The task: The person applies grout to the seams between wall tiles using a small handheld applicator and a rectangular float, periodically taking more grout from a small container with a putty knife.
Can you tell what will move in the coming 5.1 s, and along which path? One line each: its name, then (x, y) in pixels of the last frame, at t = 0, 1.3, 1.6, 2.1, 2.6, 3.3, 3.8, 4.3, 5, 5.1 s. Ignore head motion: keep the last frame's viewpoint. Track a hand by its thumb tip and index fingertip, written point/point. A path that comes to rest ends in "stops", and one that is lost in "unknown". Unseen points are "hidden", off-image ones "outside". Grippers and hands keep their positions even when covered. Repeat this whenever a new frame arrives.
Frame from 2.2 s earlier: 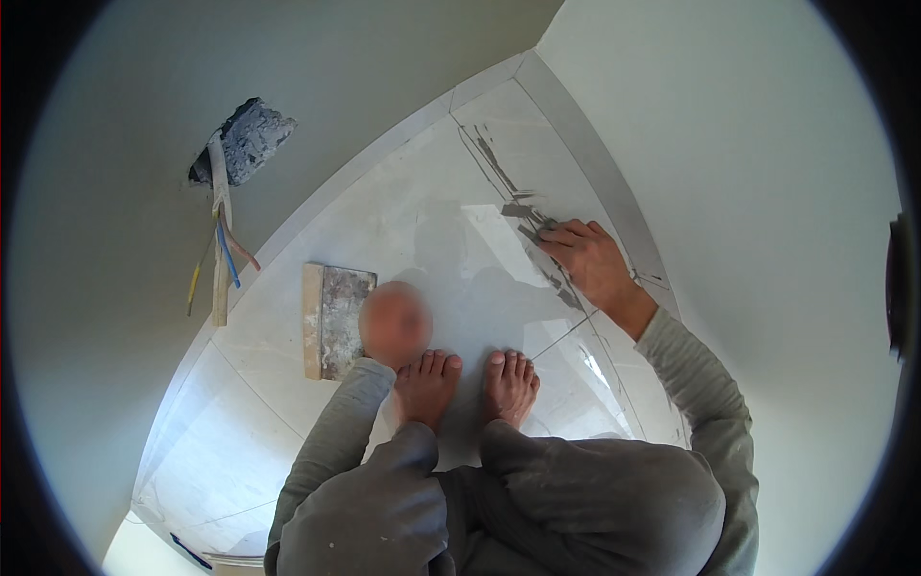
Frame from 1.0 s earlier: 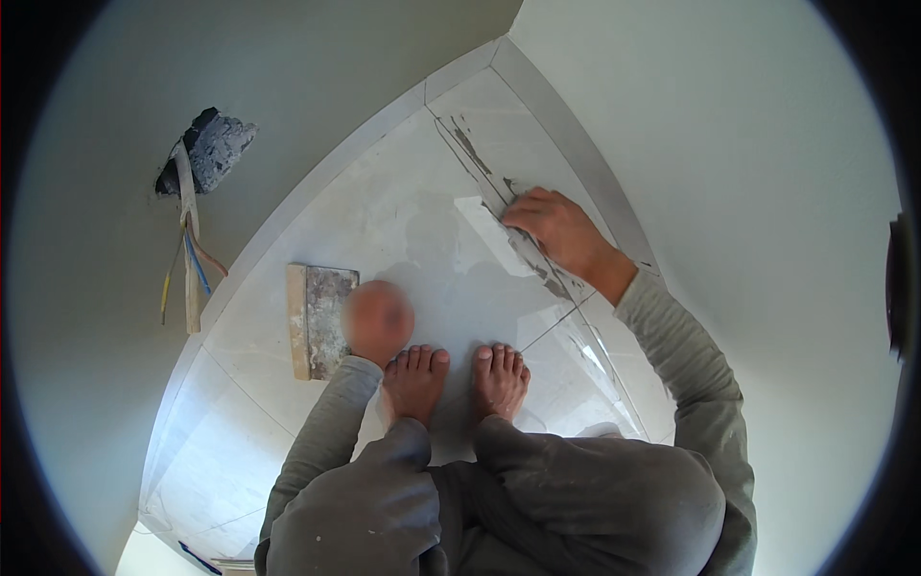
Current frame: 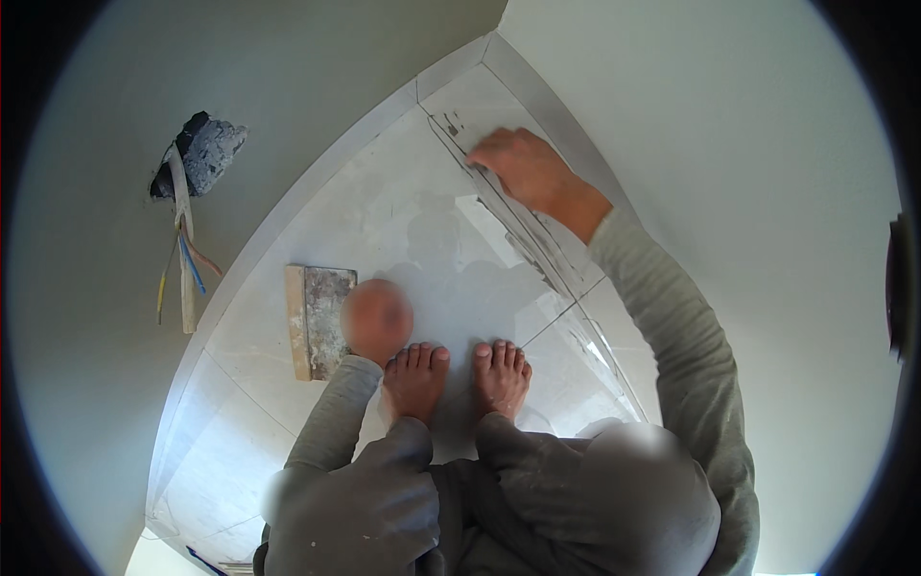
small grey grout applicator: (476, 160) (563, 301) (471, 149) (458, 153) (431, 132) (425, 123) (429, 105) (471, 174) (468, 156) (437, 114)
right hand: (502, 168)/(480, 165) (578, 306)/(562, 299) (493, 175)/(463, 163) (469, 168)/(452, 148) (441, 154)/(433, 138) (436, 135)/(420, 124) (451, 121)/(425, 112) (492, 180)/(466, 178) (490, 154)/(463, 151) (470, 128)/(444, 123)

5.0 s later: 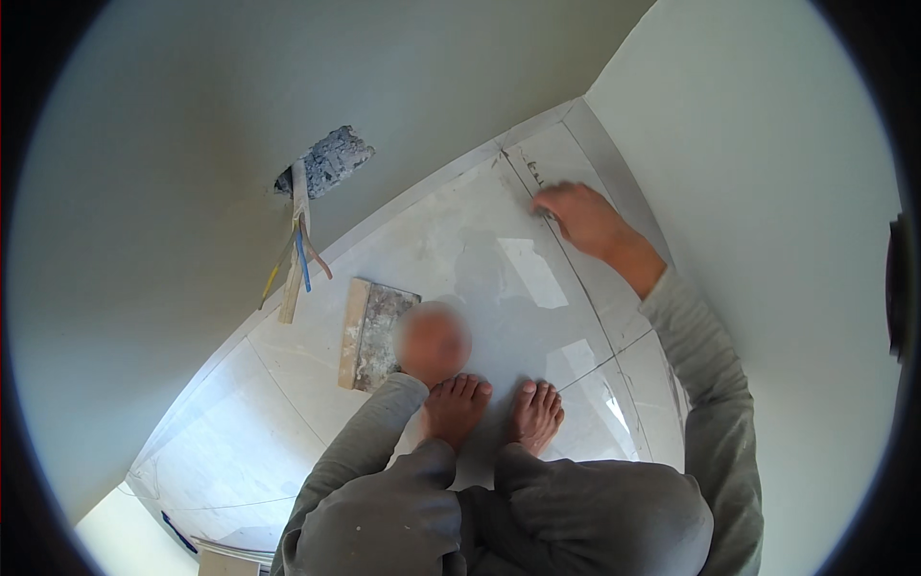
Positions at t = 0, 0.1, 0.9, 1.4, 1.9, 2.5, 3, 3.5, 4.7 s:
small grey grout applicator: (541, 206) (519, 162) (553, 215) (542, 249) (557, 242) (541, 196) (515, 179) (580, 337) (613, 355)
right hand: (561, 207)/(538, 201) (546, 180)/(524, 171) (574, 220)/(552, 215) (565, 257)/(546, 240) (573, 252)/(559, 232) (560, 210)/(545, 202) (532, 190)/(520, 183) (589, 335)/(581, 332) (622, 364)/(609, 351)

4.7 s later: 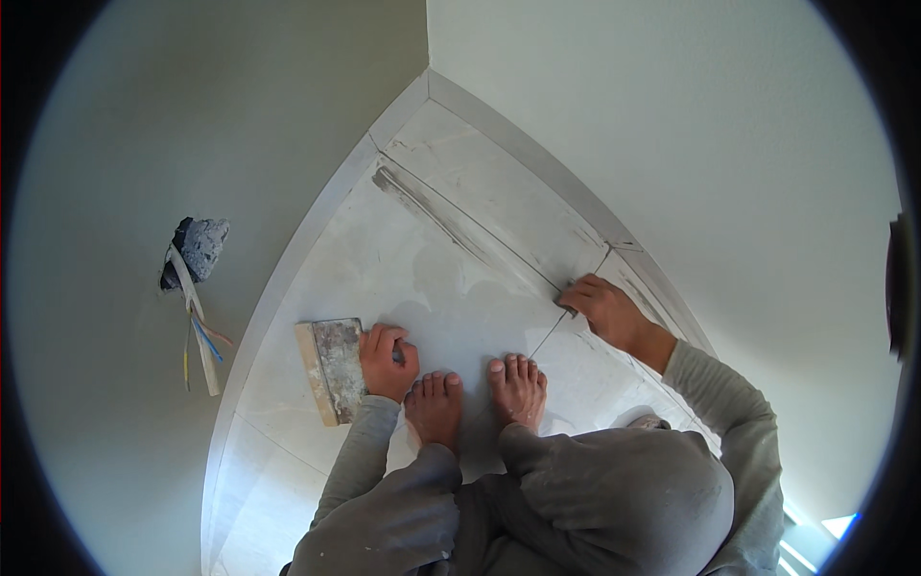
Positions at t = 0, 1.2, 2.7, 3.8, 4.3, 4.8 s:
small grey grout applicator: (567, 301) (415, 173) (431, 114) (433, 120) (418, 120) (394, 167)
right hand: (580, 306)/(561, 299) (426, 179)/(413, 165) (423, 115)/(423, 126) (425, 129)/(434, 115) (419, 137)/(417, 119) (402, 172)/(401, 158)

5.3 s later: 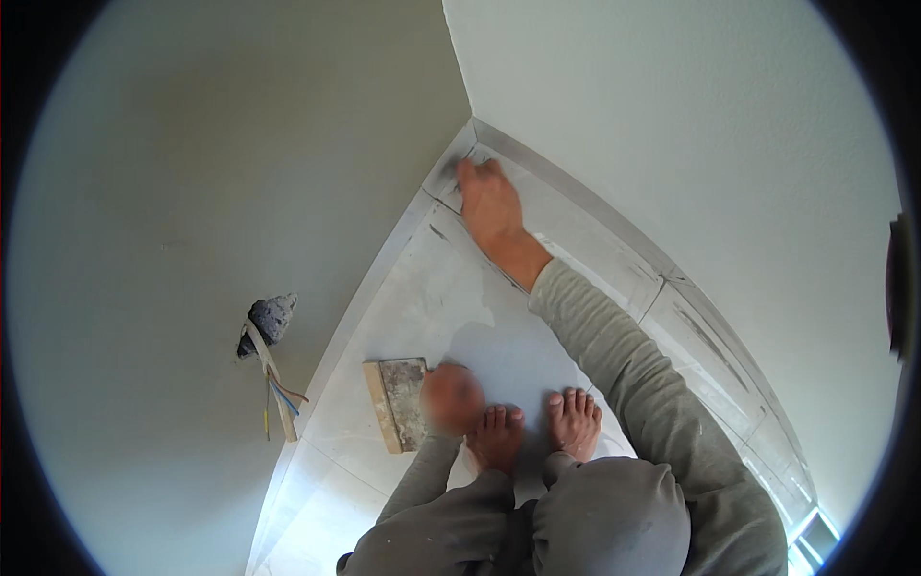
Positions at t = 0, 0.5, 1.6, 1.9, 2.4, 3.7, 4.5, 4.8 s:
small grey grout applicator: (458, 174) (545, 281) (513, 210) (473, 160) (491, 166) (657, 391) (687, 375) (687, 375)
metal putty knife: hidden hidden (715, 469) (715, 469) hidden (695, 482) (692, 428) (691, 425)
left hand: (464, 381)/(468, 375) (482, 348)/(485, 336) (525, 219)/(514, 220) (486, 162)/(471, 164) (506, 174)/(495, 178) (642, 392)/(643, 382) (679, 395)/(683, 371) (675, 399)/(681, 376)
right hand: (473, 193)/(465, 181) (552, 285)/(541, 282) (598, 371)/(595, 346) (613, 401)/(612, 375) (639, 398)/(638, 372) (682, 492)/(685, 483) (670, 470)/(671, 454) (670, 471)/(665, 455)

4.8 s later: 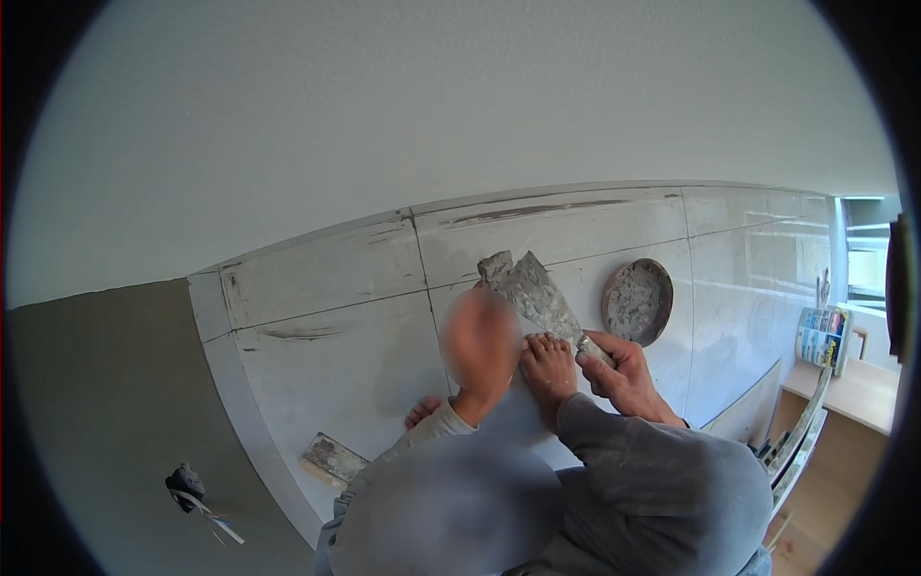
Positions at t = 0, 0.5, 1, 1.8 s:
small grey grout applicator: (497, 272) (505, 287) (500, 309) (282, 285)
metal putty knife: (550, 308) (584, 289) (561, 325) (573, 296)
left hand: (502, 303)/(493, 277) (498, 300)/(499, 290) (489, 308)/(505, 286) (271, 282)/(273, 279)
right hand: (582, 360)/(571, 346) (601, 343)/(601, 316) (594, 340)/(584, 326) (608, 338)/(599, 316)

